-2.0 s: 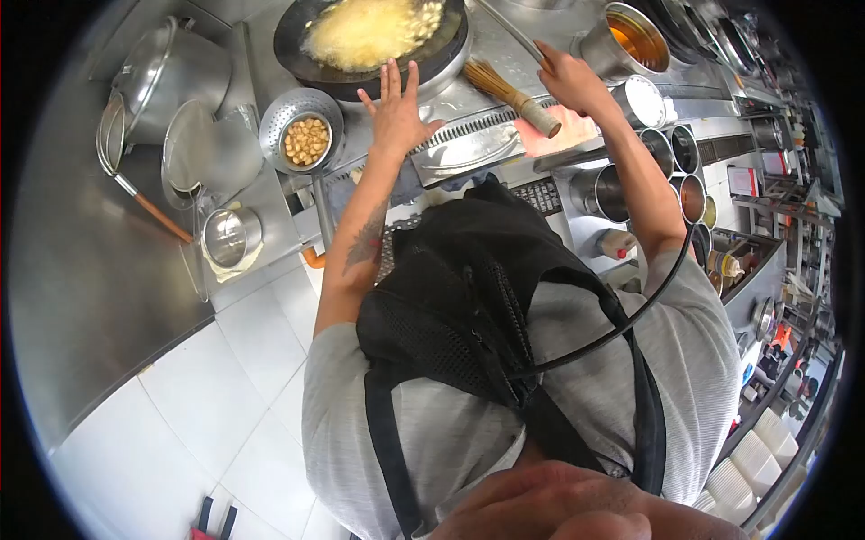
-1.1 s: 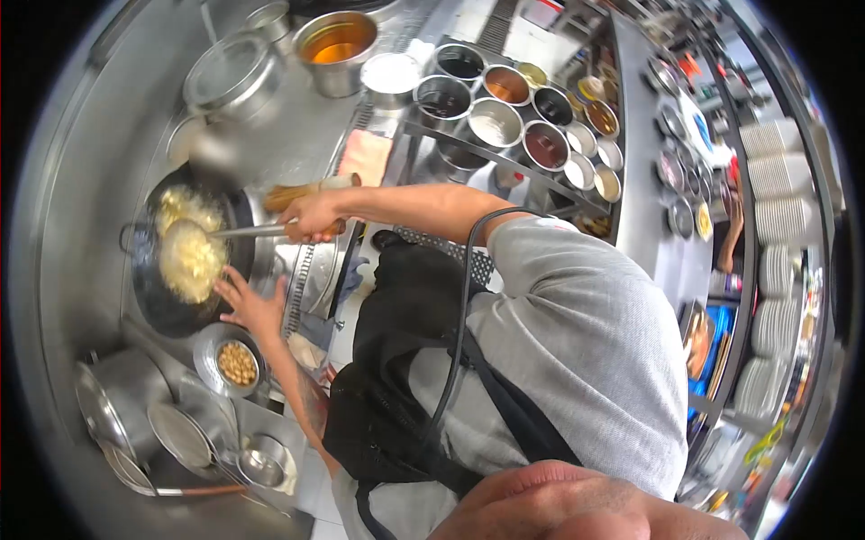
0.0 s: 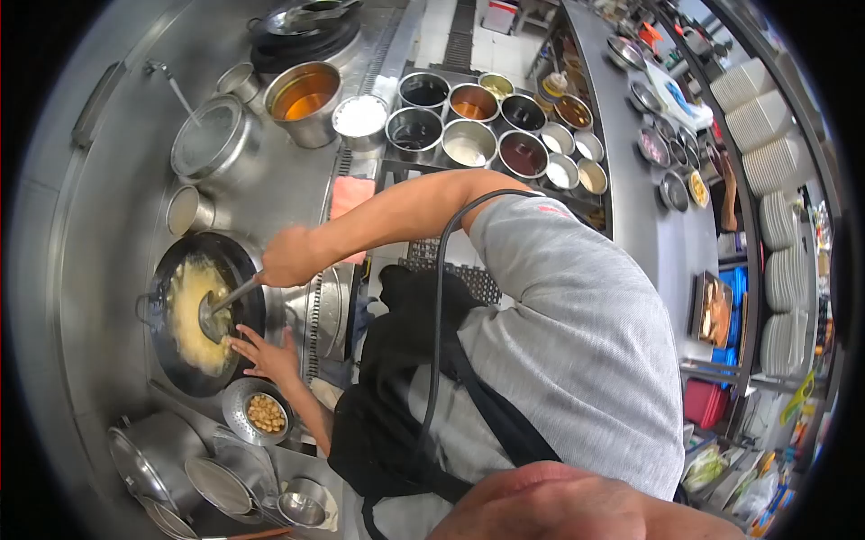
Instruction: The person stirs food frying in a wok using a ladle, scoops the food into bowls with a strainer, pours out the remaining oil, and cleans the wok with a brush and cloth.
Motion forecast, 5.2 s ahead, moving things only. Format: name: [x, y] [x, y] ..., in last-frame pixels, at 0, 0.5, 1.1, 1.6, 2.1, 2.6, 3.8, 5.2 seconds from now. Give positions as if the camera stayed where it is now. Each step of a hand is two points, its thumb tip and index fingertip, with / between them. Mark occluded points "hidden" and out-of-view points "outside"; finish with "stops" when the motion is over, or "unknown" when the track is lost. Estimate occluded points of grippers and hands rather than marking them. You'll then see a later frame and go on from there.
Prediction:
long steel ladle with wooden handle: [235, 294] [201, 317] [236, 315] [240, 309] [201, 264] [237, 321] [251, 297] [228, 311]
right hand: [286, 278]/[280, 274] [240, 292]/[218, 285] [256, 295]/[260, 297] [285, 288]/[284, 281] [250, 249]/[233, 234] [260, 290]/[260, 303] [332, 243]/[291, 258] [285, 284]/[257, 288]

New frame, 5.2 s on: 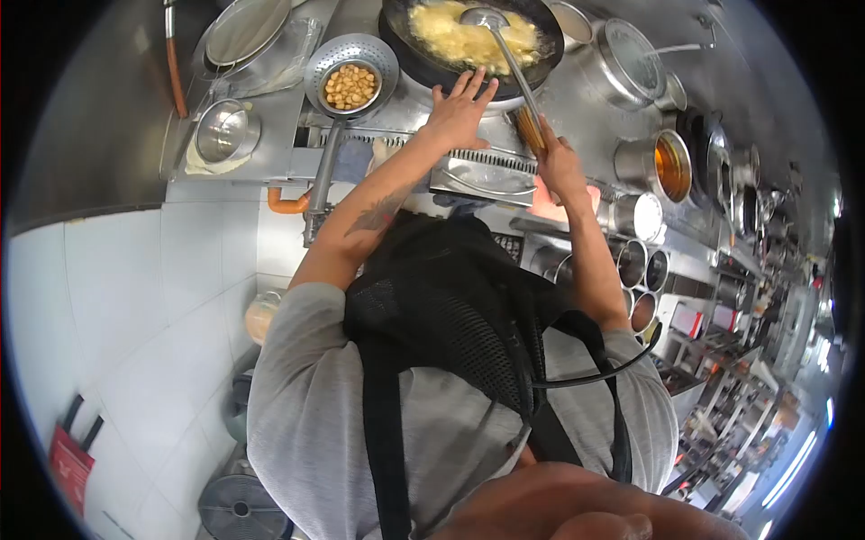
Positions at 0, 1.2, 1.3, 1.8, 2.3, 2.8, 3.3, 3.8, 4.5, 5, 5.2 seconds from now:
long steel ladle with wooden handle: [518, 76] [504, 63] [502, 54] [518, 45] [536, 109] [578, 126] [540, 100] [508, 50] [529, 94] [548, 114] [577, 112]
right hand: [544, 148]/[542, 115] [539, 136]/[538, 104] [536, 119]/[534, 90] [529, 94]/[535, 79] [562, 153]/[562, 159] [606, 211]/[613, 173] [590, 175]/[580, 136] [544, 111]/[536, 78] [556, 128]/[540, 123] [556, 195]/[556, 188] [605, 215]/[613, 184]

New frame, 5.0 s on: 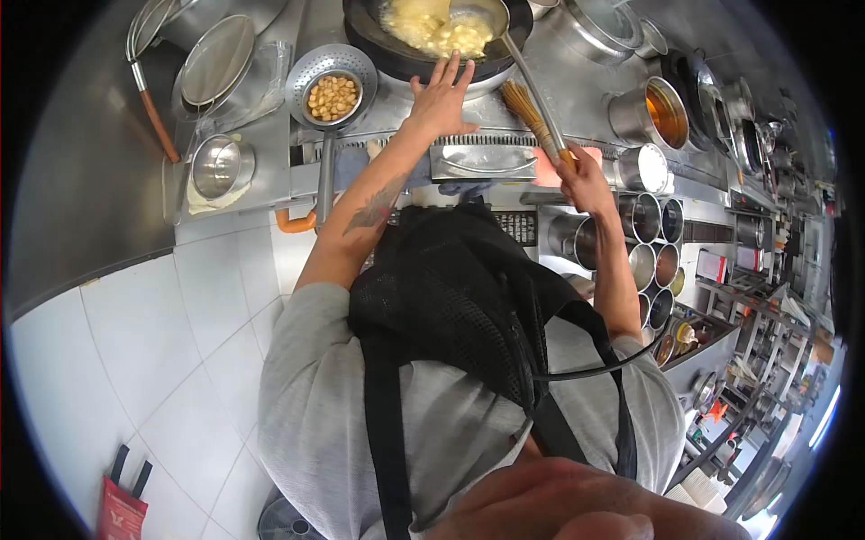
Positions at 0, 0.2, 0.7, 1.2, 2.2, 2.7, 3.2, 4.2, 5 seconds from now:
long steel ladle with wooden handle: [530, 84] [558, 76] [501, 67] [468, 22] [513, 81] [582, 66] [523, 74] [507, 27] [543, 82]
right hand: [555, 162]/[554, 155] [608, 172]/[609, 141] [560, 136]/[548, 106] [507, 70]/[502, 45] [556, 135]/[542, 128] [629, 157]/[627, 115] [585, 142]/[568, 105] [530, 70]/[528, 60] [571, 142]/[564, 131]

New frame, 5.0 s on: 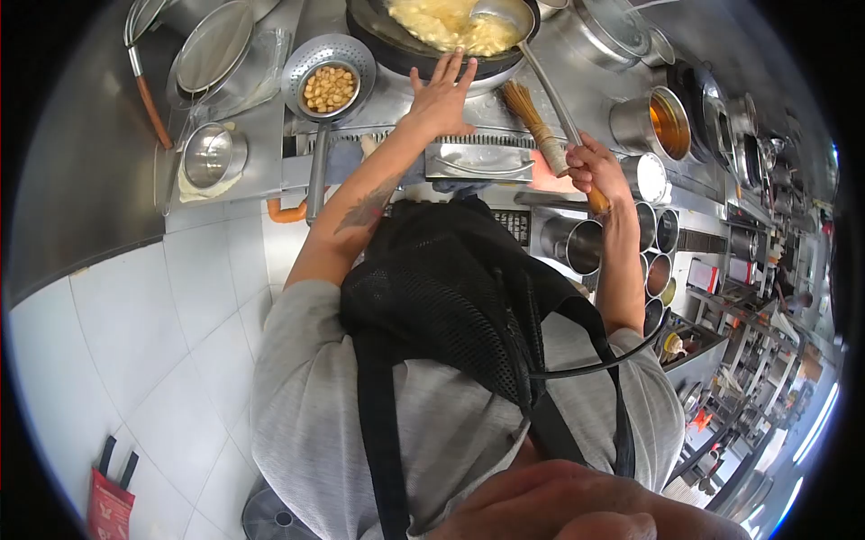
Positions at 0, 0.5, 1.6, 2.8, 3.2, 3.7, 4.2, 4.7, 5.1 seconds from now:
long steel ladle with wooden handle: [547, 86] [534, 23] [582, 94] [479, 27] [490, 26] [514, 81] [564, 73] [500, 33] [511, 72]
right hand: [572, 149]/[565, 137] [544, 72]/[555, 53] [590, 164]/[587, 127] [537, 86]/[524, 54] [512, 81]/[518, 55] [568, 135]/[545, 128] [572, 137]/[577, 126] [513, 73]/[514, 63] [552, 110]/[532, 104]

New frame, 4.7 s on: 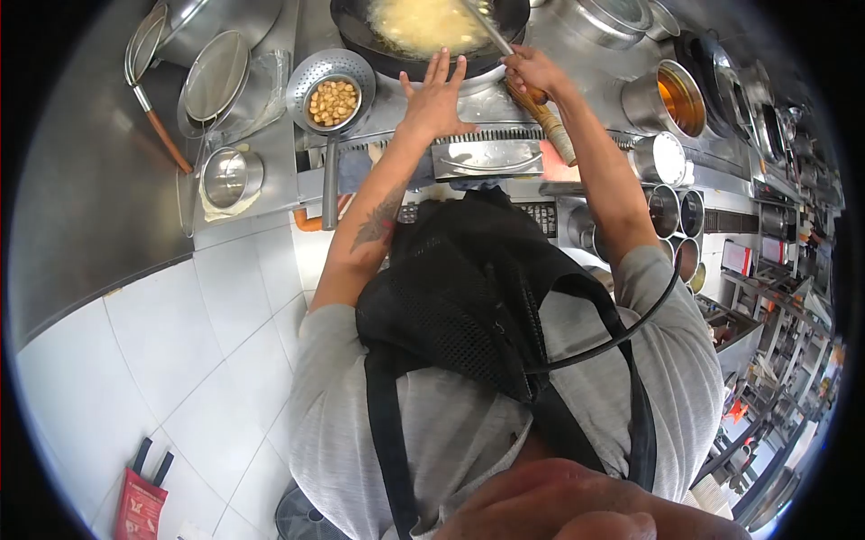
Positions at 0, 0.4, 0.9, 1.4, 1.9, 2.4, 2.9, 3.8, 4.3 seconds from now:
long steel ladle with wooden handle: [485, 26] [498, 65] [556, 72] [526, 69] [478, 30] [476, 2] [504, 64] [536, 23] [509, 31]
right hand: [505, 65]/[506, 54] [544, 98]/[525, 95] [596, 145]/[599, 111] [597, 140]/[577, 102] [535, 83]/[519, 52] [519, 50]/[513, 26] [564, 87]/[544, 89] [555, 71]/[564, 49] [529, 84]/[542, 72]

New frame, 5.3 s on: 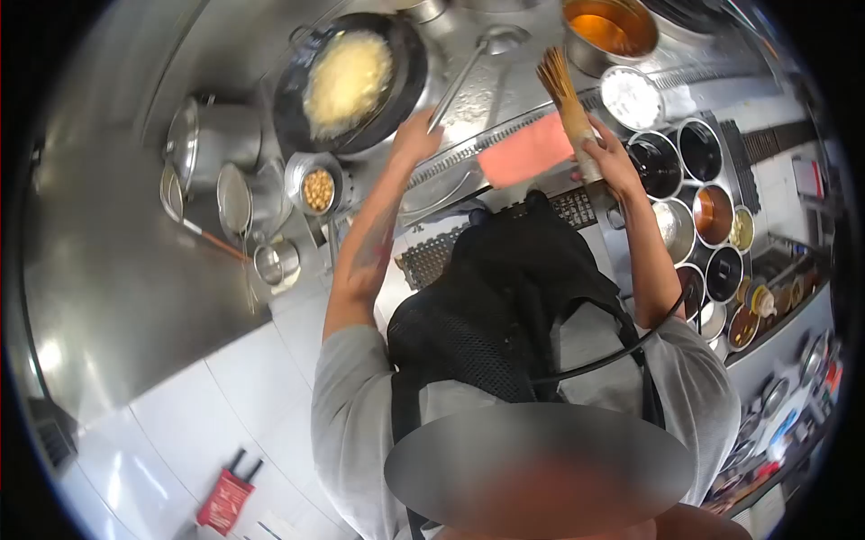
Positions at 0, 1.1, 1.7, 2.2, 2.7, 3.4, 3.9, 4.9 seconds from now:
long steel ladle with wooden handle: [457, 84] [431, 138] [419, 132] [387, 79] [410, 93] [362, 123] [339, 96] [362, 138]
bamboo wok brush: [572, 113] [542, 69] [512, 110] [485, 127] [477, 131] stops
left hand: [438, 121]/[439, 102] [432, 187]/[436, 179] [430, 186]/[425, 178] [428, 114]/[430, 99] [377, 155]/[364, 141] [360, 133]/[361, 131] [358, 134]/[359, 127] [374, 167]/[337, 146]
right hand: [581, 140]/[582, 118] [526, 75]/[531, 49] [502, 115]/[516, 96] [464, 166]/[467, 139] [486, 140]/[493, 126] [422, 156]/[422, 132] [388, 114]/[390, 96] [407, 164]/[407, 157]

